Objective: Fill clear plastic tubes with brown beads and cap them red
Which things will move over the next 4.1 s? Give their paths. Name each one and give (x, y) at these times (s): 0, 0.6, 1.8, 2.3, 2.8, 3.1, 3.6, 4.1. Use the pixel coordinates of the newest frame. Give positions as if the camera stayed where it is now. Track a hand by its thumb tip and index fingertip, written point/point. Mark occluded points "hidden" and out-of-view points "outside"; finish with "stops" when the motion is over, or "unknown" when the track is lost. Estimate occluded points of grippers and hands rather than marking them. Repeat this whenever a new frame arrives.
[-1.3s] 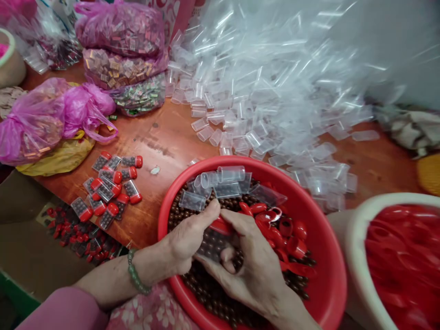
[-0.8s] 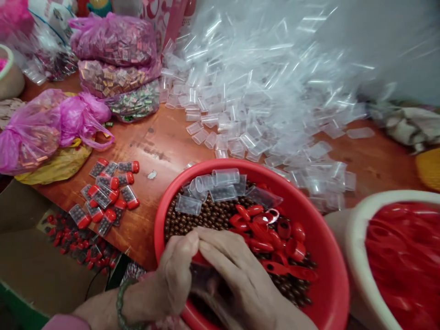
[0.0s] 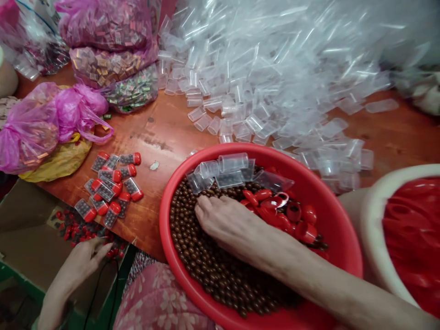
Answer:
clear plastic tube: hidden hidden (218, 237) (214, 226) (225, 245) (220, 233) (228, 229) (217, 219)
red plastic cap: hidden hidden hidden hidden hidden (248, 204) (276, 209) (249, 228)
left hand: (111, 243)/(110, 250) (205, 273)/(183, 213) (223, 241)/(228, 235) (222, 236)/(228, 235) (232, 249)/(249, 245) (234, 243)/(237, 240) (255, 242)/(248, 233) (248, 227)/(236, 220)
right hand: (215, 217)/(205, 219) (212, 241)/(197, 236) (228, 244)/(233, 248) (246, 260)/(244, 244) (253, 206)/(241, 204) (251, 202)/(245, 204) (289, 214)/(290, 209) (250, 231)/(251, 228)

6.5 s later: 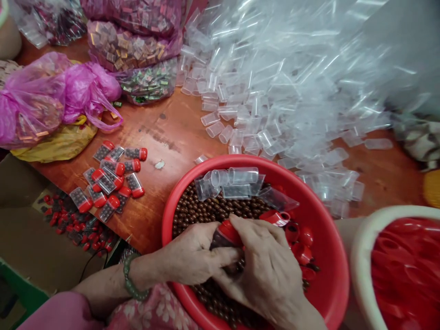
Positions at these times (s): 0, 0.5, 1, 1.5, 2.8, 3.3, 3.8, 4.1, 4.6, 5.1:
clear plastic tube: (221, 241) (219, 243) (216, 244) (200, 237) hidden hidden hidden hidden hidden hidden
red plastic cap: (230, 232) (224, 233) (223, 220) (210, 216) hidden hidden hidden hidden hidden hidden
clear plastic tube: (279, 199) (279, 199) (279, 199) (279, 209) (217, 248) (226, 243) (219, 230) (219, 227) (213, 228) (222, 226)
red plastic cap: hidden hidden hidden hidden hidden hidden hidden (237, 205) (243, 228) (286, 218)
left hand: (245, 257)/(260, 259) (261, 257)/(254, 257) (220, 221)/(227, 240) (206, 209)/(219, 232) (206, 288)/(208, 248) (229, 253)/(252, 242) (217, 242)/(235, 236) (219, 235)/(229, 230) (226, 237)/(236, 233) (225, 234)/(233, 229)
right hand: (211, 248)/(228, 212) (206, 253)/(223, 217) (275, 202)/(274, 186) (282, 218)/(277, 195) (211, 235)/(216, 243) (225, 231)/(224, 244) (242, 216)/(238, 214) (241, 206)/(239, 209) (254, 240)/(231, 224) (289, 215)/(273, 196)

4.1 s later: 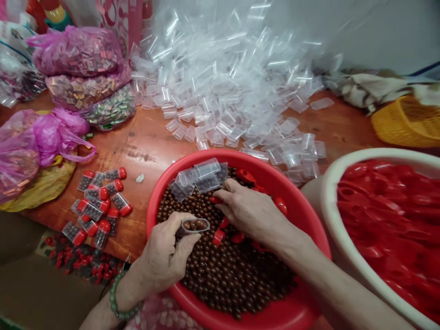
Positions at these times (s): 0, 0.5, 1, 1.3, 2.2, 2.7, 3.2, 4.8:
clear plastic tube: (193, 226) (189, 229) (195, 225) (188, 222) (187, 220) (192, 222) (193, 224) (179, 251)
red plastic cap: (217, 199) (200, 224) (227, 206) (220, 183) (196, 210) (201, 212) (194, 215) (181, 234)
left hand: (194, 234)/(202, 227) (200, 235)/(209, 227) (198, 232)/(206, 225) (209, 227)/(202, 219) (201, 225)/(200, 217) (208, 228)/(209, 218) (205, 231)/(206, 227) (170, 218)/(190, 230)
right hand: (219, 199)/(220, 202) (210, 232)/(189, 223) (227, 203)/(216, 189) (225, 179)/(219, 178) (211, 214)/(191, 208) (207, 217)/(194, 207) (203, 222)/(189, 213) (187, 249)/(176, 217)

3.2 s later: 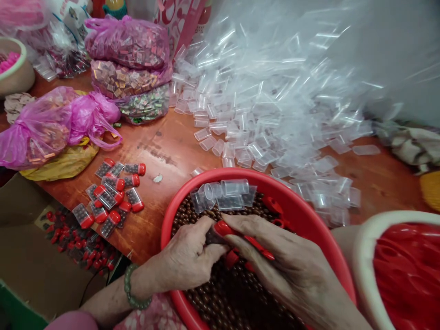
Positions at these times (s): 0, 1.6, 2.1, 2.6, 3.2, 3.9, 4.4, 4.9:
clear plastic tube: (214, 237) (198, 261) hidden hidden hidden hidden hidden hidden
red plastic cap: (224, 229) (201, 244) hidden hidden hidden hidden hidden hidden
clear plastic tube: (231, 202) (231, 202) (227, 204) (227, 220) (215, 232) (218, 257) (224, 256) (226, 253)
red plastic cap: hidden hidden hidden (239, 268) (239, 268) (239, 268) (235, 277) (283, 252)
left hand: (227, 248)/(228, 244) (192, 224)/(209, 243) (95, 250)/(92, 261) (110, 252)/(106, 262) (194, 260)/(196, 254) (223, 261)/(229, 259) (239, 271)/(240, 268) (242, 265)/(239, 260)
right hand: (232, 239)/(221, 226) (205, 261)/(202, 226) (236, 205)/(226, 205) (224, 224)/(220, 217) (201, 234)/(214, 239) (210, 231)/(221, 253) (242, 278)/(231, 280) (274, 256)/(248, 241)

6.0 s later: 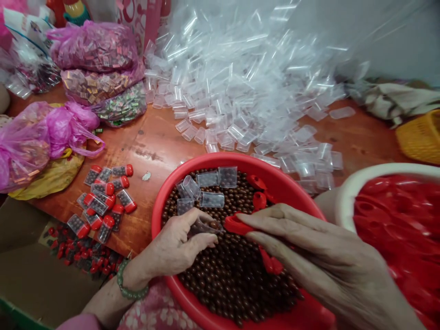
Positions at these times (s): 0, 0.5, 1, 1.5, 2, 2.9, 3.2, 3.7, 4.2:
clear plastic tube: (206, 227) (209, 229) (197, 224) (187, 223) (184, 217) (186, 218) (193, 219) (196, 225) (190, 223)
red plastic cap: (238, 225) (228, 222) (220, 220) (206, 221) (222, 214) (209, 222) (203, 211) (194, 214) (190, 210)
left hand: (217, 237)/(220, 231) (218, 241)/(222, 235) (224, 237)/(216, 224) (217, 230)/(215, 222) (213, 226)/(208, 208) (213, 225)/(209, 220) (223, 235)/(211, 218) (221, 234)/(221, 217) (208, 217)/(210, 227)

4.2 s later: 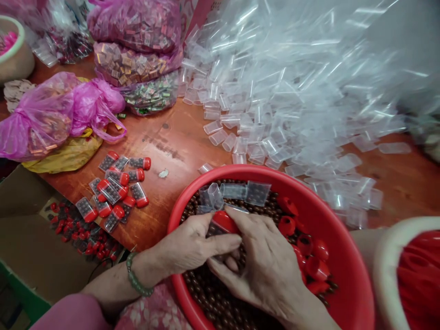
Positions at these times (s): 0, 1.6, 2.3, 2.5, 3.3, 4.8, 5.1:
clear plastic tube: hidden (234, 211) hidden hidden (252, 267) (235, 236) (240, 243)
red plastic cap: hidden hidden hidden hidden (296, 244) (261, 243) (270, 234)
left hand: (254, 236)/(240, 243) (92, 243)/(90, 240) (186, 252)/(198, 239) (205, 264)/(211, 230) (252, 276)/(253, 271) (265, 249)/(244, 241) (256, 257)/(251, 248)
right hand: (209, 243)/(219, 206) (231, 213)/(225, 200) (215, 249)/(210, 254) (224, 258)/(206, 251) (310, 254)/(294, 226) (258, 256)/(245, 231) (273, 245)/(263, 222)

